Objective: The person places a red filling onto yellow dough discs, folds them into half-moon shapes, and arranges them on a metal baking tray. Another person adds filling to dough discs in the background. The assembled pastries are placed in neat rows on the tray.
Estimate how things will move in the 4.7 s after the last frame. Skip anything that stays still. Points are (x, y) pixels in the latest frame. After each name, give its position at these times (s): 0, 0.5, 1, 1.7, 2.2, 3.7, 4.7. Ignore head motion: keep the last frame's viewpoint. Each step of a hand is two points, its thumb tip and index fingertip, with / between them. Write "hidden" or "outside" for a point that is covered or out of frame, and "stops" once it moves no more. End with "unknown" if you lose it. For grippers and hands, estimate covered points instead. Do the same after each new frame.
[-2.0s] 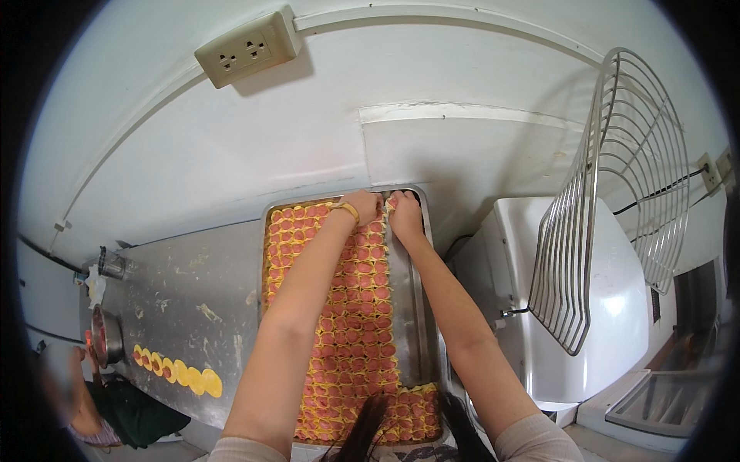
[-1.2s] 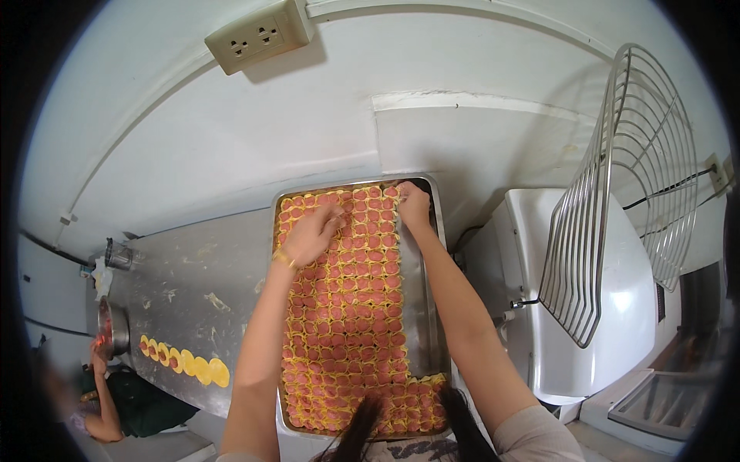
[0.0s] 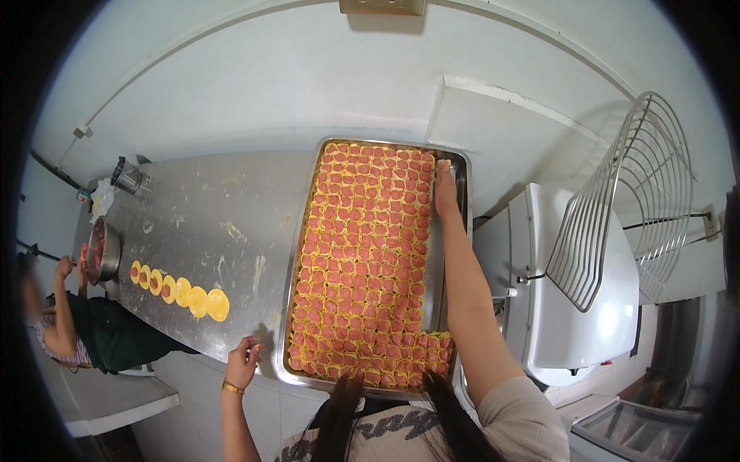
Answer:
left hand: (257, 346)/(255, 340) (282, 335)/(280, 320) (281, 330)/(278, 314) (281, 335)/(281, 314) (252, 351)/(253, 331) outside (240, 356)/(234, 341)
right hand: (446, 163)/(433, 161) (445, 184)/(433, 180) (441, 217)/(436, 207) (462, 262)/(448, 263) (428, 270)/(433, 284) (441, 228)/(433, 217) (452, 215)/(442, 206)

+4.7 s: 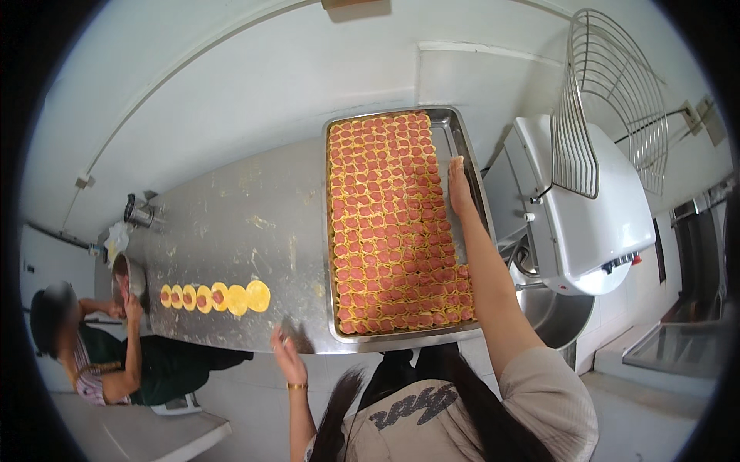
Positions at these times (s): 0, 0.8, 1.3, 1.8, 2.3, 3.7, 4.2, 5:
yellow dough disc with red filling: (166, 296) (166, 296) (166, 296) (166, 296) (166, 296) (166, 305) (242, 328) (302, 317)
left hand: (288, 341)/(280, 329) (336, 282)/(317, 265) (334, 285)/(317, 269) (301, 292)/(297, 275) (214, 340)/(212, 332) (169, 301)/(170, 297) (243, 321)/(247, 308) (298, 308)/(299, 304)
right hand: (456, 158)/(445, 157) (443, 136)/(432, 136) (439, 112)/(429, 115) (436, 167)/(430, 159) (293, 300)/(289, 290) (323, 324)/(321, 317) (282, 310)/(282, 307) (312, 303)/(311, 302)

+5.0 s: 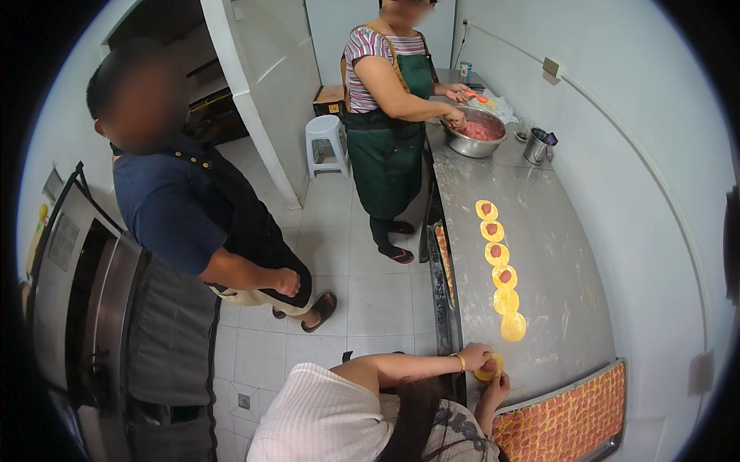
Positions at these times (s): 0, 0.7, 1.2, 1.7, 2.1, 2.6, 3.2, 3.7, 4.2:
yellow dough disc with red filling: (489, 366) (501, 368) (503, 372) (495, 375) (489, 380) (488, 380) (490, 379) stops
left hand: (489, 355)/(490, 353) (494, 364)/(495, 358) (493, 365)/(495, 358) (485, 374)/(490, 365) stops
right hand: (498, 371)/(496, 369) (504, 373)/(507, 368) (500, 374)/(505, 369) (492, 376)/(500, 371) stops

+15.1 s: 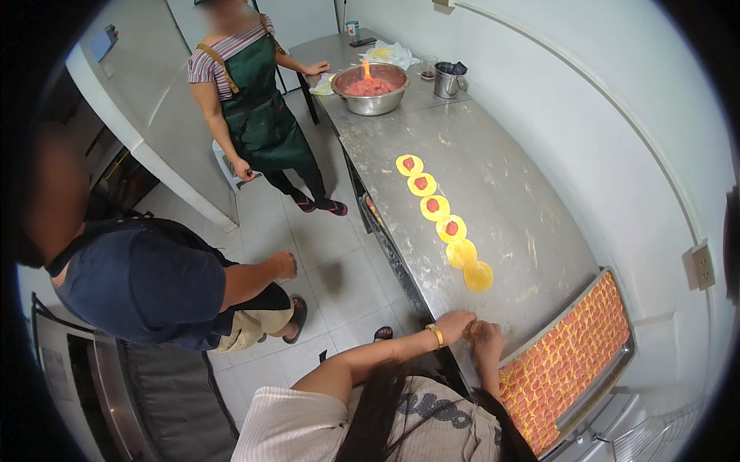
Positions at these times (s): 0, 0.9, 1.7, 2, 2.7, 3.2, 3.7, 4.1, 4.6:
yellow dough disc with red filling: (475, 330) (474, 329) (474, 330) (501, 359) (564, 414) stops
yellow dough disc with red filling: (409, 165) (409, 165) (409, 165) (405, 160) (393, 215) (428, 289) (446, 321) (466, 336) (493, 352)
left hand: (468, 330)/(470, 322) (452, 301)/(452, 289) (401, 175)/(389, 174) (393, 159)/(391, 162) (366, 205)/(377, 205) (390, 267)/(402, 267) (409, 294)/(419, 296) (432, 309)/(440, 309) (465, 330)/(472, 328)
right hand: (479, 336)/(480, 323) (474, 338)/(475, 321) (469, 340)/(472, 326) (491, 366)/(502, 354) (560, 417)/(565, 409) (553, 416)/(556, 407) (556, 415)/(557, 407) (556, 414)/(554, 409) (529, 366)/(531, 358)

